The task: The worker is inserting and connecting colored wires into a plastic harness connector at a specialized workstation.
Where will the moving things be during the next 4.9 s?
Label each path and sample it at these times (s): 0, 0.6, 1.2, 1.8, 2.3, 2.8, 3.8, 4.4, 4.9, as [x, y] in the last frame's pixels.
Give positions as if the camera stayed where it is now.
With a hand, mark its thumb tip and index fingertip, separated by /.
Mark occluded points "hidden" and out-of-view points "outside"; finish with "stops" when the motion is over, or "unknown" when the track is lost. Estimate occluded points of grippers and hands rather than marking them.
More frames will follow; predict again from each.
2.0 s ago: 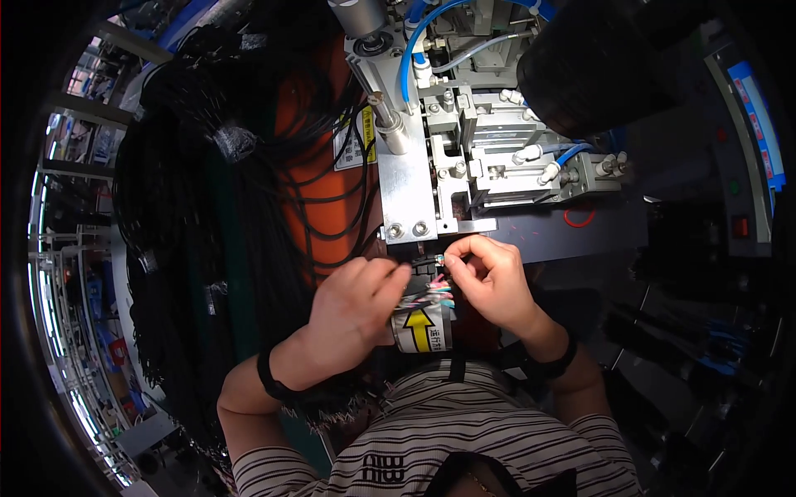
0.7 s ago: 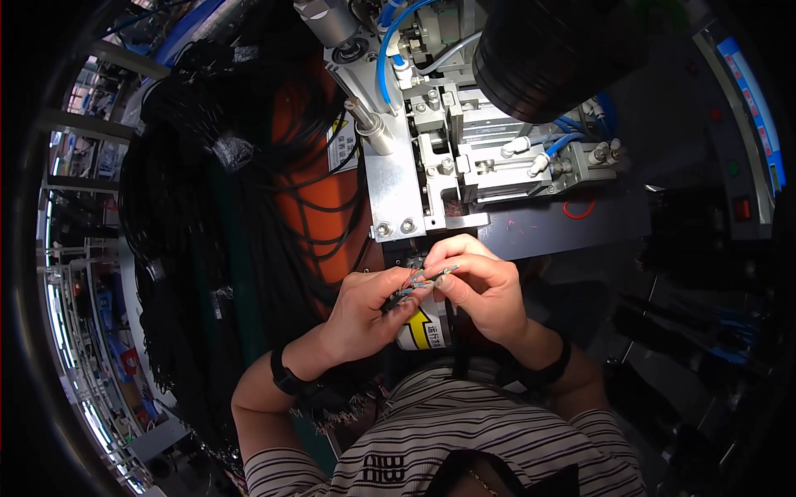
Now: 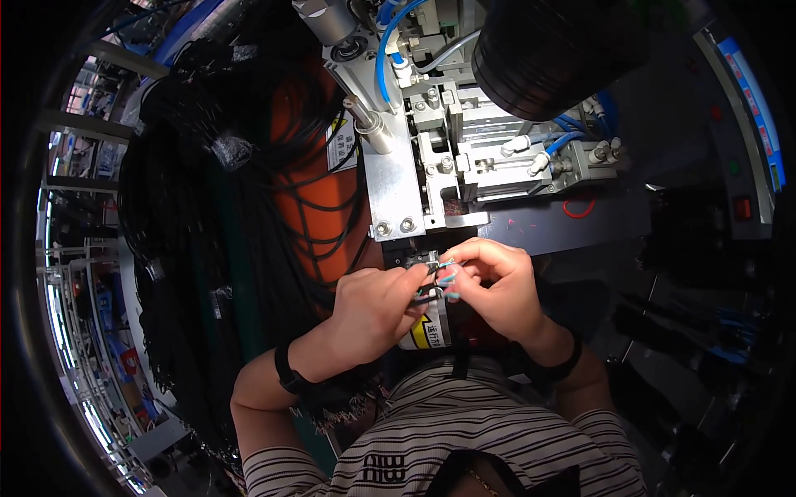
bunch of black cables with colored wire ends: [430, 285] [435, 291] [424, 283] [439, 293] [439, 301] [444, 297] stops
left hand: [423, 299]/[423, 276] [429, 303]/[422, 276] [428, 301]/[421, 280] [420, 308]/[423, 273] [411, 306]/[431, 266] [416, 301]/[433, 257] stops
right hand: [448, 271]/[442, 260] [444, 278]/[443, 267] [443, 276]/[444, 261] [446, 273]/[448, 265] [447, 265]/[449, 258] stops

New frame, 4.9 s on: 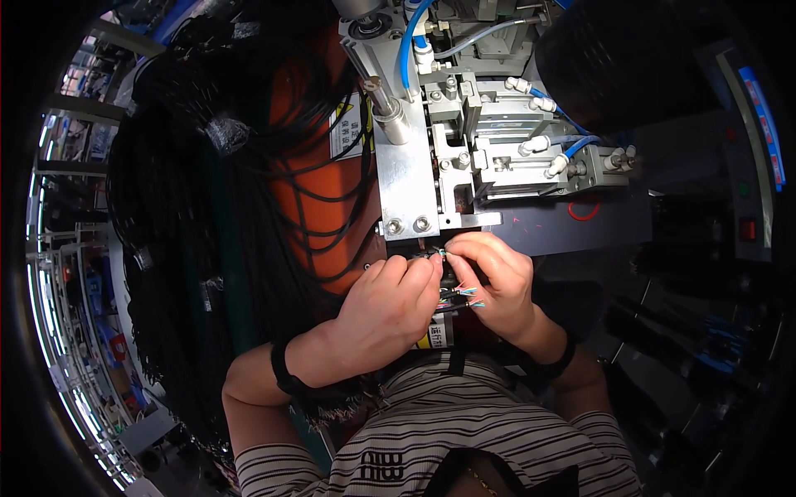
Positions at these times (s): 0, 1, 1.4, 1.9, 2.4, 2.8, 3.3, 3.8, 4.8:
bunch of black cables with colored wire ends: [449, 297] [437, 289] [403, 271] [416, 291] [423, 291] [426, 303] [422, 285] [419, 283] [427, 294]
right hand: [453, 257]/[456, 248] [448, 256]/[451, 250] [433, 273]/[429, 263] [444, 266]/[433, 247] [450, 259]/[430, 263] [442, 280]/[442, 273] [446, 275]/[439, 259] [449, 268]/[442, 260] [445, 277]/[437, 266]

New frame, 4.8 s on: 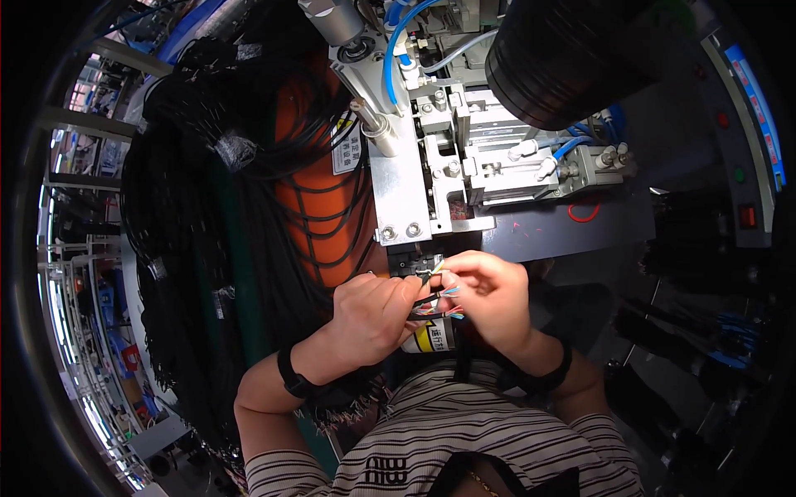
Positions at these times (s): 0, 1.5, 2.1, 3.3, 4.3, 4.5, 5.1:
bunch of black cables with colored wire ends: [428, 298] [439, 301] [442, 306] [449, 303] [437, 296] [410, 279] [417, 286]
left hand: [428, 306]/[419, 285] [422, 303]/[424, 279] [414, 308]/[437, 267] [420, 303]/[437, 262] [407, 299]/[426, 261] [381, 288]/[394, 253] [418, 301]/[422, 271]
right hand: [444, 281]/[436, 271] [447, 278]/[448, 272] [451, 265]/[453, 259] [453, 265]/[454, 256] [450, 258]/[453, 253] [454, 260]/[455, 256] [454, 269]/[440, 258]

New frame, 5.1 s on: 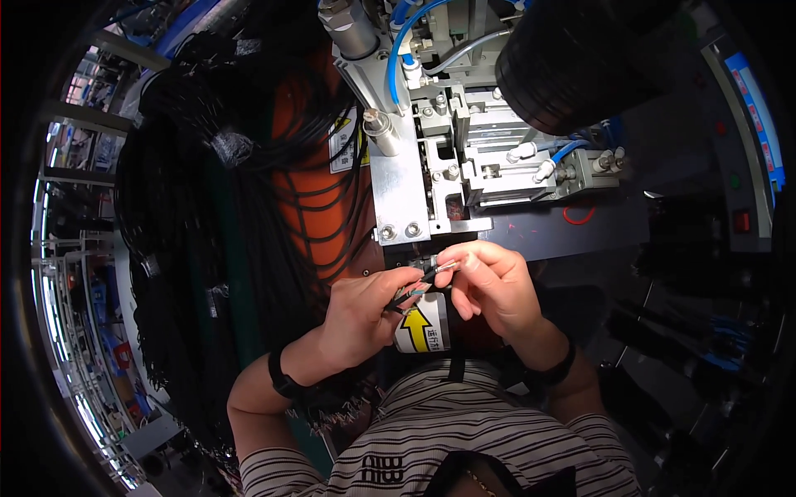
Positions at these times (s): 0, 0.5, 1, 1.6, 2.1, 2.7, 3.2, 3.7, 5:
bunch of black cables with colored wire ends: [414, 287] [433, 295] [425, 289] [429, 304] [428, 300] [420, 297] [390, 345] [389, 335] hidden
bunch of black cables with metal connectors: hidden hidden hidden hidden hidden hidden hidden [330, 22] [303, 2]
left hand: [414, 301]/[419, 271] [411, 306]/[434, 280] [420, 296]/[428, 272] [421, 303]/[423, 281] [424, 302]/[424, 279] [426, 305]/[418, 285] [403, 341]/[405, 316] [352, 30]/[348, 31] [322, 4]/outside
right hand: [452, 270]/[438, 258] [441, 288]/[437, 275] [449, 271]/[444, 260] [448, 275]/[438, 271] [446, 278]/[442, 267] [440, 278]/[443, 268] [401, 350]/[402, 340] [396, 346]/[396, 325] [418, 361]/[410, 347]

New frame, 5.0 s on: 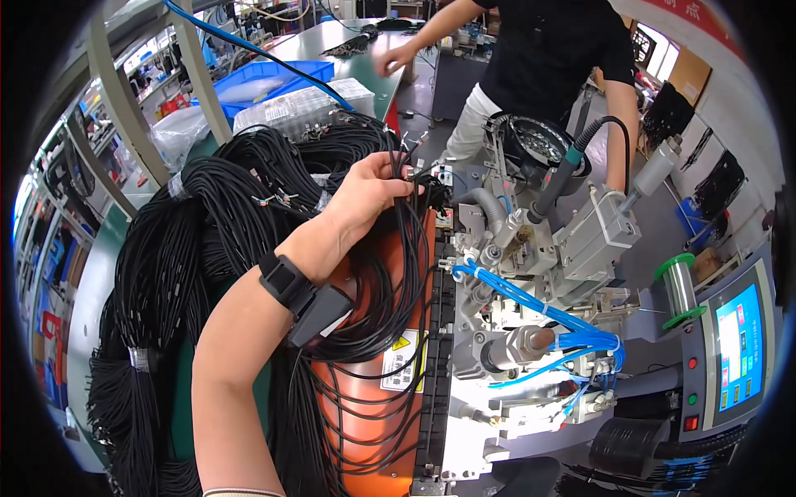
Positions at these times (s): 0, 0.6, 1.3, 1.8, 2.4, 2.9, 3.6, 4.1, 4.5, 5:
bunch of black cables with colored wire ends: hidden hidden hidden outside outside [433, 489] [440, 491] outside [442, 493] outside
bunch of black cables with metal connectors: [402, 184] [405, 183] [425, 189] [464, 223] hidden hidden hidden hidden hidden hidden
left hand: [412, 191]/[412, 163] [411, 192]/[419, 166] [433, 220]/[432, 198] [395, 434]/[393, 416] [400, 496]/[406, 486] [412, 494]/[435, 479] outside/[442, 476] [416, 492]/[438, 481] [424, 495]/[443, 481] [431, 494]/[438, 482]
right hand: outside outside outside outside [436, 494]/[434, 473] [451, 479]/[441, 471] [445, 491]/[445, 480] [456, 484]/[459, 477] [453, 481]/[452, 475] [457, 483]/[459, 479]

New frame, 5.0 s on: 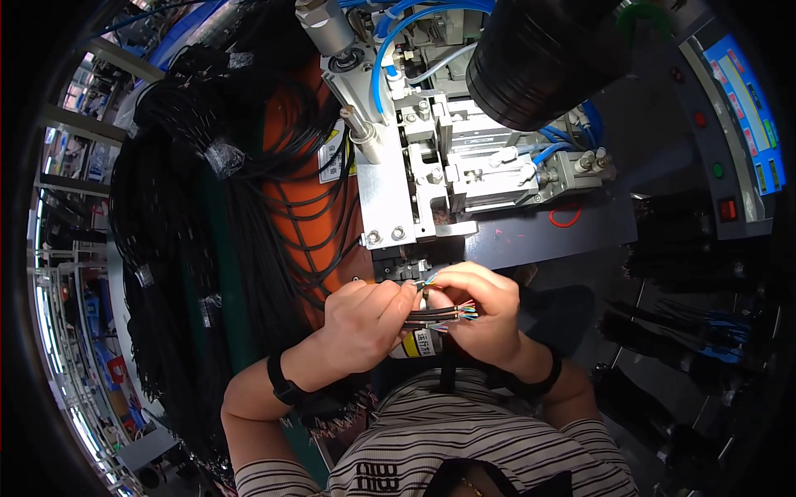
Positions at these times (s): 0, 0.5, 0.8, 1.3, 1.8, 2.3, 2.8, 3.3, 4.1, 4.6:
bunch of black cables with colored wire ends: [429, 314] [427, 314] [429, 311] [430, 313] [438, 314] [415, 303] [393, 291] [413, 297] [416, 295] [402, 291]
left hand: [413, 309]/[412, 287] [408, 314]/[412, 285] [400, 308]/[412, 274] [392, 310]/[421, 273] [406, 310]/[422, 270] [384, 302]/[410, 269] [362, 313]/[384, 282] [401, 308]/[414, 283] [410, 308]/[416, 286] [407, 307]/[413, 292]
right hand: [435, 286]/[436, 280] [430, 285]/[431, 277] [436, 278]/[439, 273] [434, 270]/[437, 263] [438, 271]/[437, 262] [429, 267]/[431, 263] [419, 293]/[415, 266] [427, 289]/[420, 277] [430, 284]/[418, 275] [438, 279]/[428, 270]

